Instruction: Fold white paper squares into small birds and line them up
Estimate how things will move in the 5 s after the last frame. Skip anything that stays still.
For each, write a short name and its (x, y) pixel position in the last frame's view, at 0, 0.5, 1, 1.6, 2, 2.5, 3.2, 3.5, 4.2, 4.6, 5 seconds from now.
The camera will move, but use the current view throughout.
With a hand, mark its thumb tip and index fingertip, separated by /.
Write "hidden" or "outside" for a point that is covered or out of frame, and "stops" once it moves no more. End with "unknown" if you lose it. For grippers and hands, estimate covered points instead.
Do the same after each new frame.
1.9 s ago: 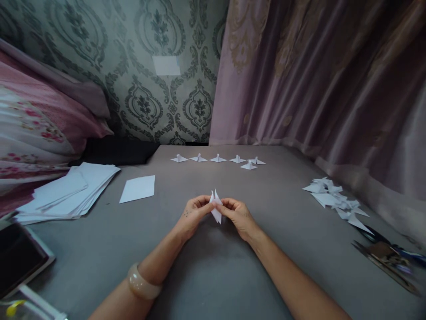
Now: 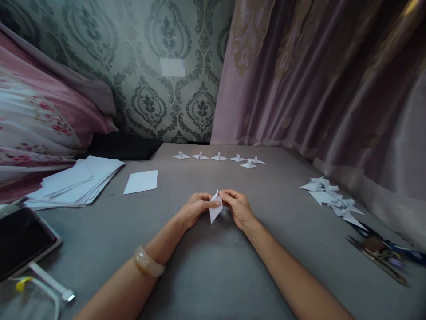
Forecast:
white folded paper bird: (216, 207) (211, 198) (213, 197) (218, 190) (218, 191) (218, 199) (220, 199) (220, 199) (216, 193) (219, 203) (216, 209)
left hand: (222, 204)/(217, 204) (215, 195)/(212, 195) (213, 187)/(216, 193) (218, 191)/(215, 192) (215, 191)/(215, 192) (217, 197)/(219, 198) (219, 195)/(217, 200) (219, 195)/(217, 199) (214, 190)/(213, 191) (218, 197)/(217, 202) (214, 204)/(213, 200)
right hand: (219, 193)/(219, 195) (216, 191)/(214, 198) (216, 193)/(219, 201) (220, 191)/(219, 196) (222, 191)/(225, 181) (222, 197)/(219, 199) (221, 194)/(224, 195) (223, 191)/(230, 183) (217, 192)/(217, 194) (220, 198)/(220, 200) (219, 206)/(215, 204)

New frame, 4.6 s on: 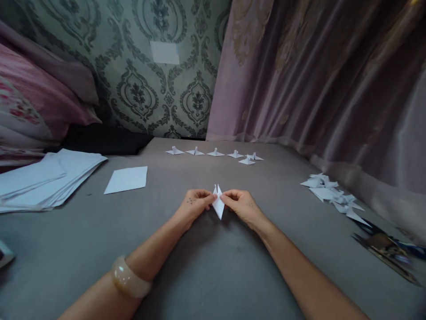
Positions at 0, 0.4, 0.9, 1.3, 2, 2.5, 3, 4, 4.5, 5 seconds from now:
white folded paper bird: (218, 202) (215, 209) (215, 210) (216, 209) (216, 208) (216, 208) (215, 208) (215, 209) (217, 207) (218, 198)
left hand: (218, 195)/(216, 201) (213, 204)/(212, 199) (204, 213)/(216, 210) (213, 210)/(214, 210) (212, 204)/(211, 208) (211, 205)/(209, 208) (210, 205)/(210, 205) (204, 214)/(210, 216) (216, 212)/(215, 206) (214, 201)/(214, 206)
right hand: (220, 196)/(220, 198) (219, 206)/(214, 203) (221, 208)/(214, 209) (227, 215)/(217, 212) (222, 205)/(224, 213) (221, 205)/(224, 212) (221, 206)/(223, 208) (233, 217)/(219, 215) (230, 213)/(220, 202) (232, 209)/(228, 192)

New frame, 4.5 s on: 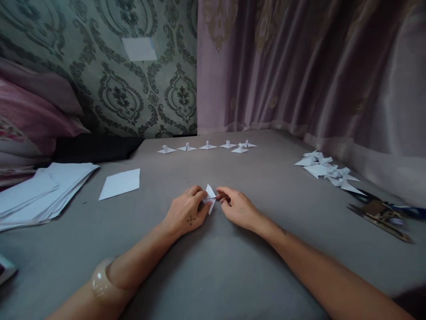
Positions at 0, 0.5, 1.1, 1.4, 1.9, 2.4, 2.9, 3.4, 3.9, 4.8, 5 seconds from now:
white folded paper bird: (210, 197) (209, 188) (212, 196) (213, 205) (213, 205) (213, 200) stops
left hand: (209, 202)/(209, 197) (206, 192)/(207, 196) (214, 192)/(211, 187) (211, 200)/(211, 198) (202, 208)/(214, 205) (205, 205)/(210, 207) (208, 201)/(208, 206) (208, 200)/(205, 207) (208, 201)/(206, 204) (200, 208)/(207, 214) (192, 200)/(201, 202)
right hand: (224, 201)/(213, 192) (223, 196)/(217, 180) (216, 193)/(216, 197) (218, 200)/(219, 207) (226, 205)/(216, 206) (222, 207)/(218, 209) (219, 202)/(218, 207) (219, 202)/(220, 208) (219, 202)/(221, 207) (229, 212)/(221, 213) (231, 203)/(224, 203)

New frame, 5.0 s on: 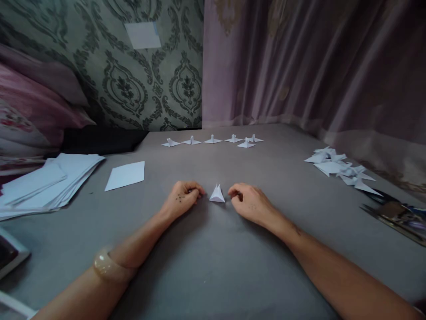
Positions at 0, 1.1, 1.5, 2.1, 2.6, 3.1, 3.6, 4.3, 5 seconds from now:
left hand: (196, 194)/(206, 196) (208, 192)/(212, 194) (211, 189)/(210, 194) (205, 193)/(210, 186) (213, 191)/(211, 185) (222, 190)/(220, 193) (219, 189)/(220, 195) (218, 188)/(221, 192) (219, 187)/(222, 191)
right hand: (237, 199)/(229, 199) (216, 194)/(213, 191) (218, 189)/(216, 193) (228, 183)/(221, 177) (228, 181)/(222, 177) (229, 184)/(225, 185) (221, 183)/(220, 189) (218, 183)/(218, 188) (220, 186)/(225, 189)

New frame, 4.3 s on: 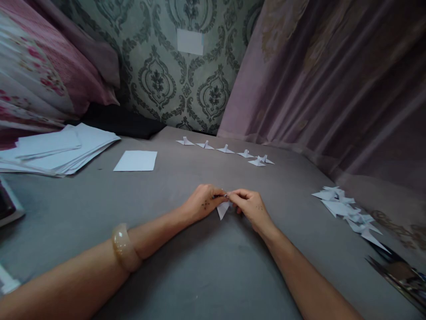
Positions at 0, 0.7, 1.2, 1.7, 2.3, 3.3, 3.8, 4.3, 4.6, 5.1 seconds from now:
left hand: (227, 198)/(228, 203) (229, 198)/(229, 202) (227, 199)/(227, 203) (227, 200)/(228, 204) (228, 199)/(228, 205) (230, 200)/(230, 203) (229, 200)/(229, 204) (230, 201)/(230, 205) (228, 203)/(226, 201) (225, 202)/(219, 205)
right hand: (228, 193)/(226, 198) (229, 197)/(234, 202) (228, 195)/(232, 201) (229, 198)/(233, 203) (231, 199)/(235, 203) (234, 202)/(231, 199) (234, 201)/(230, 203) (234, 202)/(233, 205) (239, 202)/(232, 201) (235, 200)/(228, 200)

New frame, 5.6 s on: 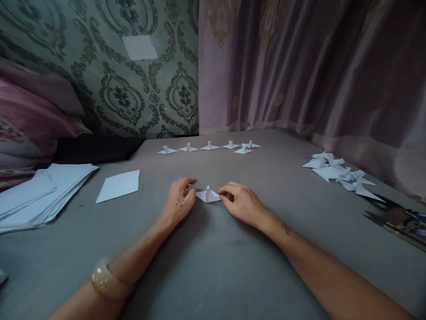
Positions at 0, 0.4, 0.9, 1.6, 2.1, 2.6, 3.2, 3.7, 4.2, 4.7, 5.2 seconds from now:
white folded paper bird: (208, 196) (206, 191) (209, 193) (211, 203) stops
left hand: (192, 191)/(198, 184) (200, 198)/(199, 191) (203, 198)/(202, 182) (209, 201)/(212, 200) (209, 201)/(213, 199) (210, 200)/(211, 204) (211, 201)/(214, 203) stops
right hand: (223, 196)/(218, 197) (223, 200)/(219, 197) (215, 194)/(213, 194) (216, 200)/(214, 200) (216, 201)/(213, 202) (210, 194)/(212, 204) (212, 197)/(216, 203) (213, 200)/(218, 202) (218, 201)/(223, 204) (220, 204)/(224, 205) (216, 203)/(213, 202)

